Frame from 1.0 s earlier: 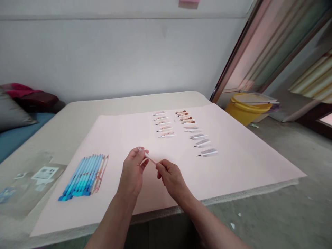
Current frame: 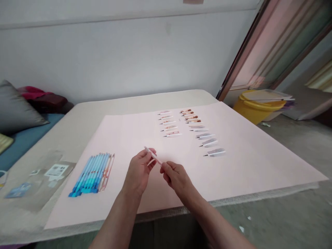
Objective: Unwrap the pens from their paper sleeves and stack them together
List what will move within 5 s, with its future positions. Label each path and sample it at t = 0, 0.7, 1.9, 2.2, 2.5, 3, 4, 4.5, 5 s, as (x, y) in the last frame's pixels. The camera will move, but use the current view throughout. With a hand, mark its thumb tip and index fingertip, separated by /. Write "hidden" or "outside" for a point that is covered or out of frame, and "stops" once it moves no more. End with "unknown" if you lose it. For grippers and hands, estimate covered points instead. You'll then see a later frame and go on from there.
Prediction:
pink patterned pen: (155, 158) (155, 159) (149, 161) (151, 162) (152, 162) (152, 161) (123, 155) (111, 177) (112, 175)
left hand: (152, 151)/(154, 153) (152, 151)/(154, 153) (143, 149)/(144, 153) (148, 150)/(149, 153) (147, 150)/(149, 153) (148, 150)/(151, 153) (126, 159)/(123, 160) (126, 163)/(130, 160) unknown
right hand: (163, 163)/(162, 173) (163, 163)/(162, 173) (164, 176)/(155, 169) (162, 179)/(159, 182) (163, 178)/(159, 175) (161, 174)/(162, 181) (156, 179)/(155, 181) stops

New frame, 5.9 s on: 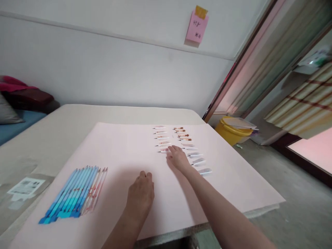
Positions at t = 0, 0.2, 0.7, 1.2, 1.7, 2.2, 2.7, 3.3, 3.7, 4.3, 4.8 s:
white pen refill: (162, 152) (162, 152) (163, 152) (162, 175) (167, 185) (164, 185) (159, 182) (164, 176) (166, 175) (171, 174) (187, 165)
pink patterned pen barrel: hidden hidden hidden (163, 173) (171, 179) stops
pale pink pen grip section: hidden hidden hidden hidden hidden hidden hidden (156, 181) (146, 176) stops
left hand: (150, 182)/(151, 182) (152, 181)/(152, 181) (154, 181)/(153, 181) (152, 187)/(151, 184) (153, 190)/(151, 189) (155, 198)/(152, 200) (160, 187)/(160, 188) (154, 180)/(154, 179) (146, 175)/(147, 174) (142, 172)/(144, 171) (143, 170)/(145, 172)
right hand: (172, 156)/(168, 150) (172, 155)/(168, 148) (169, 154)/(167, 150) (166, 179)/(165, 174) (179, 190)/(177, 188) (172, 193)/(169, 191) (166, 192)/(163, 190) (170, 187)/(166, 181) (177, 179)/(172, 180) (181, 178)/(177, 182) (190, 173)/(190, 174)

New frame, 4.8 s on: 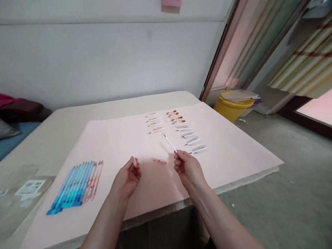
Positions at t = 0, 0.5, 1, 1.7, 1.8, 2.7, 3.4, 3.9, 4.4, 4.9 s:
white pen refill: (171, 145) (169, 145) (168, 146) (168, 147) (169, 147) (168, 151) stops
right hand: (177, 152)/(178, 153) (175, 152)/(176, 152) (174, 153)/(175, 152) (174, 154)/(175, 152) (176, 153)/(178, 152) (173, 156)/(174, 157) (168, 160)/(169, 157) stops

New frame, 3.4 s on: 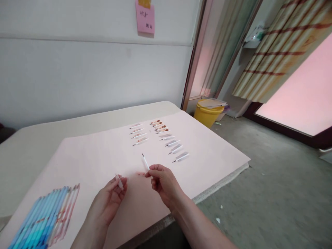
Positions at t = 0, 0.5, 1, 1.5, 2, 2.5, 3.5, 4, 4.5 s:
white pen refill: (146, 165) (148, 164) (148, 164) (148, 164) (148, 164) (147, 165) (150, 168) (134, 171) (134, 171)
left hand: (120, 179)/(119, 175) (120, 179)/(120, 176) (120, 178)/(120, 176) (120, 178)/(120, 176) (120, 178)/(120, 176) (120, 179)/(120, 176) (119, 178)/(118, 176) (119, 177)/(118, 174) (116, 173)/(114, 171)
right hand: (151, 174)/(152, 170) (150, 174)/(152, 170) (150, 175)/(152, 170) (150, 175)/(152, 170) (150, 175)/(152, 170) (150, 175)/(152, 170) (163, 170)/(158, 170) (157, 149)/(155, 152) (147, 132)/(150, 130)

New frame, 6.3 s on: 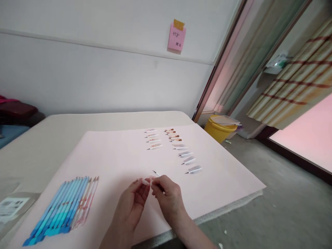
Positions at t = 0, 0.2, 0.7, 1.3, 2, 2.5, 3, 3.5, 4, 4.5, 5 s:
white pen refill: (157, 174) (157, 174) (157, 174) (157, 174) (155, 182) (154, 185) (152, 183) (153, 183) (151, 184) (144, 183) (138, 180)
pale pink pen grip section: (146, 183) (147, 182) (148, 182) (138, 178) (133, 176) (137, 176) (140, 174) (144, 176) (143, 177) (136, 179) (129, 176)
left hand: (143, 181)/(143, 179) (144, 181)/(143, 179) (146, 181)/(143, 179) (138, 178)/(136, 176) (133, 176)/(134, 173) (136, 176)/(136, 172) (139, 175)/(138, 171) (145, 176)/(143, 173) (147, 178)/(145, 177) (137, 180)/(135, 178) (131, 176)/(129, 175)
right hand: (153, 184)/(152, 188) (154, 183)/(152, 189) (153, 185)/(153, 189) (173, 177)/(171, 179) (168, 186)/(165, 189) (166, 190)/(164, 196) (162, 189)/(160, 195) (162, 187)/(159, 192) (160, 188)/(159, 190) (171, 174)/(170, 178) (162, 185)/(160, 184)

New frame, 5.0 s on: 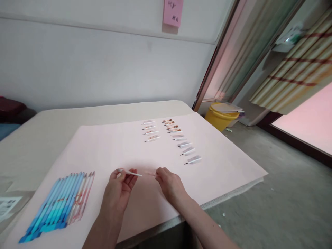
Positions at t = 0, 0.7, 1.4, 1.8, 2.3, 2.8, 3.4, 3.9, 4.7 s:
pink patterned pen barrel: (152, 174) (148, 178) (147, 180) (146, 181) (144, 183) stops
pale pink pen grip section: (123, 171) (132, 171) (135, 170) (135, 172) (135, 175) (135, 174) (133, 174) (134, 175) (135, 172)
left hand: (126, 171)/(124, 170) (135, 172)/(132, 171) (135, 167)/(133, 167) (135, 167)/(131, 168) (134, 166)/(132, 165) (133, 166)/(131, 165) (134, 167)/(128, 161) (132, 166)/(129, 167) (134, 166)/(128, 160)
right hand: (159, 177)/(157, 176) (156, 182)/(154, 185) (150, 183)/(149, 189) (148, 185)/(148, 192) (146, 186)/(146, 193) (146, 186)/(145, 192) (146, 189)/(145, 196) (147, 189)/(146, 199) (146, 187)/(146, 196)

